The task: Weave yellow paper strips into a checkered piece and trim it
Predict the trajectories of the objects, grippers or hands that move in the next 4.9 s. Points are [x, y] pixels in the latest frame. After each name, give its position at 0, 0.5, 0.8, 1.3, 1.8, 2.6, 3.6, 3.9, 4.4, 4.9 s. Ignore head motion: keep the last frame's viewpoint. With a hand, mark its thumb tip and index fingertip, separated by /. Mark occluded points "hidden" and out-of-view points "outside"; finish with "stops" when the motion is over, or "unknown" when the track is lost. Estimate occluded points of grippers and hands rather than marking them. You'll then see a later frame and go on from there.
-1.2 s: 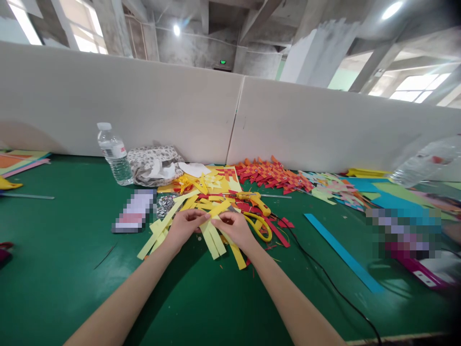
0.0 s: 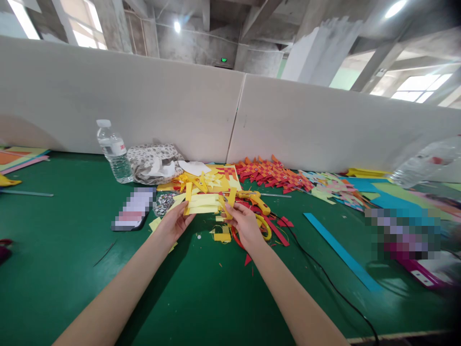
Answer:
woven piece of pale yellow paper strips: [202, 204] [210, 215] [208, 225] [208, 232] [208, 231] [205, 231] stops
long golden yellow paper strip: [231, 199] [234, 201] [238, 200] [237, 201] [228, 204] [218, 201] [219, 203] [217, 203] [207, 204] [207, 209]
left hand: [187, 203]/[190, 200] [196, 208]/[195, 206] [196, 217]/[195, 216] [192, 235]/[191, 222] [209, 219]/[209, 222] [201, 231]/[199, 226] [201, 231]/[201, 223] [200, 231]/[200, 223] [199, 232]/[198, 225] [192, 239]/[197, 231]
right hand: [226, 205]/[227, 205] [234, 202]/[247, 191] [238, 200]/[244, 192] [235, 202]/[237, 196] [229, 218]/[229, 197] [219, 223]/[215, 201] [218, 224]/[215, 205] [218, 223]/[214, 206] [211, 226]/[210, 203] [212, 241]/[208, 209]

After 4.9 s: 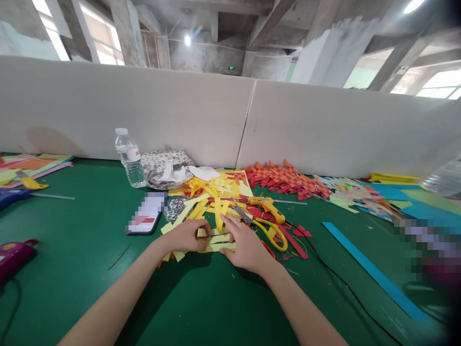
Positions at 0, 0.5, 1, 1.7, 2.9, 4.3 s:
long golden yellow paper strip: [218, 216] [218, 220] [212, 218] [220, 212] [220, 219] [234, 216]
left hand: [203, 247]/[208, 238] [204, 247]/[209, 238] [214, 253]/[204, 238] [214, 250]/[210, 239] [209, 247]/[210, 240] [207, 238]/[206, 237]
right hand: [224, 250]/[220, 216] [225, 245]/[221, 213] [220, 245]/[216, 216] [218, 237]/[225, 208] [227, 247]/[222, 213] [234, 218]/[241, 208]

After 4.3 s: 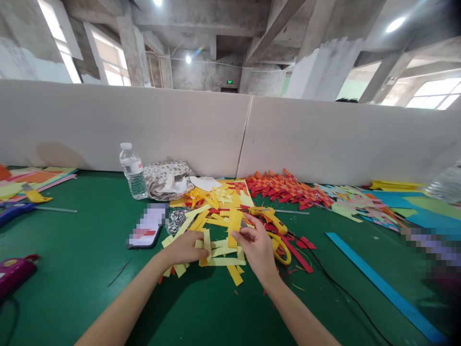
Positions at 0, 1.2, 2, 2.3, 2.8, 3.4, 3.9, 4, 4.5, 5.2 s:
woven piece of pale yellow paper strips: [219, 253] [210, 252] [206, 253] [206, 252] [216, 249] [210, 252] [207, 250] [207, 247] [211, 237] [212, 236]
long golden yellow paper strip: [234, 228] [225, 288] [208, 291] [210, 292] [209, 290] [209, 289] [213, 285] [215, 276] [218, 251] [217, 250]
left hand: [208, 251]/[207, 250] [206, 253]/[207, 252] [206, 254]/[206, 252] [212, 240]/[212, 244] [208, 226]/[212, 237] [209, 228]/[211, 238] [210, 227]/[212, 238] [208, 225]/[212, 235] [213, 243]/[220, 231] [213, 240]/[215, 236]
right hand: [235, 230]/[242, 220] [217, 249]/[220, 249] [213, 265]/[209, 245] [212, 266]/[208, 241] [228, 246]/[231, 218] [218, 264]/[210, 246] [221, 253]/[212, 255] [222, 249]/[213, 250] [231, 237]/[222, 233] [229, 238]/[221, 235]

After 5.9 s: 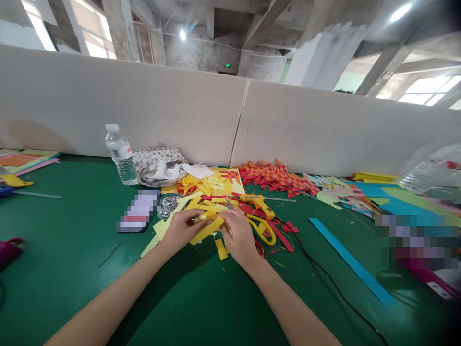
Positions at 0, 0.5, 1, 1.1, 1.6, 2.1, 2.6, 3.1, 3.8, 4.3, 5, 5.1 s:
woven piece of pale yellow paper strips: [204, 223] [205, 219] [207, 213] [205, 209] [210, 222] [213, 230] [211, 244] [214, 248] [212, 234] [210, 228] stops
long golden yellow paper strip: [207, 230] [207, 224] [204, 219] [201, 213] [205, 222] [209, 231] [206, 249] [204, 232] [208, 222] [202, 217] [210, 231] [210, 231]
left hand: [209, 221]/[206, 220] [208, 218]/[202, 218] [203, 212]/[199, 209] [199, 209]/[194, 206] [205, 218]/[201, 210] [210, 226]/[208, 218] [209, 236]/[209, 234] [214, 244]/[211, 239] [214, 229]/[208, 223] [212, 226]/[206, 218] [211, 228]/[208, 221] [211, 227]/[209, 221]
right hand: [223, 223]/[215, 217] [228, 214]/[233, 203] [221, 218]/[223, 212] [231, 211]/[233, 207] [229, 212]/[236, 199] [218, 224]/[223, 208] [211, 232]/[205, 225] [217, 222]/[213, 224] [236, 208]/[237, 205] [216, 224]/[223, 207] [219, 221]/[222, 209] [219, 221]/[222, 210]

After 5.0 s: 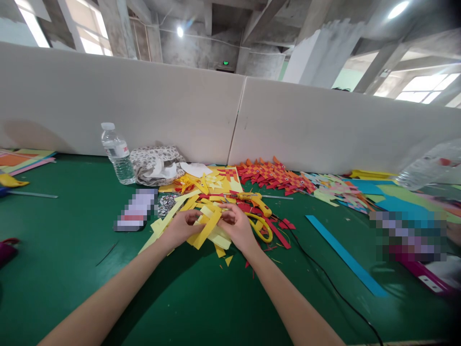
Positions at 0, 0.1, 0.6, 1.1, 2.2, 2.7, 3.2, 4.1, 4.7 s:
woven piece of pale yellow paper strips: [210, 227] [210, 227] [210, 229] [210, 233] [206, 220] [202, 220] [198, 222] [204, 223] [209, 223]
left hand: [209, 226]/[206, 219] [208, 225]/[206, 219] [208, 225]/[208, 220] [211, 222]/[210, 222] [199, 208]/[201, 210] [199, 209]/[202, 211] [202, 210]/[202, 214] [201, 217]/[200, 219] [202, 213]/[200, 220]
right hand: [216, 219]/[219, 207] [217, 219]/[220, 208] [216, 220]/[219, 207] [216, 223]/[217, 214] [219, 217]/[222, 214] [215, 224]/[215, 222] [206, 229]/[205, 224] [206, 239]/[205, 218] [229, 222]/[229, 220]

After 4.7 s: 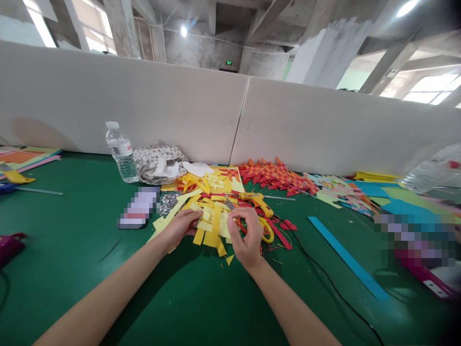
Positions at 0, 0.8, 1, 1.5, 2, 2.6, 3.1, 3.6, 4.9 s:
woven piece of pale yellow paper strips: [210, 222] [212, 230] [210, 232] [209, 217] [211, 229] [212, 231] [213, 233] [210, 236] [203, 217]
long golden yellow paper strip: [215, 226] [211, 236] [207, 239] [205, 224] [206, 233] [207, 235] [209, 238] [208, 241] [203, 229]
left hand: [203, 212]/[201, 219] [202, 206]/[209, 219] [213, 229]/[211, 222] [208, 217]/[205, 211] [213, 227]/[210, 222] [213, 229]/[209, 224] [217, 231]/[210, 227] [211, 218]/[210, 220] [202, 211]/[198, 204]
right hand: [230, 221]/[230, 220] [215, 223]/[220, 213] [215, 220]/[218, 211] [219, 215]/[225, 203] [223, 212]/[226, 211] [221, 215]/[225, 214] [219, 218]/[227, 217] [218, 218]/[224, 210] [213, 224]/[220, 201]

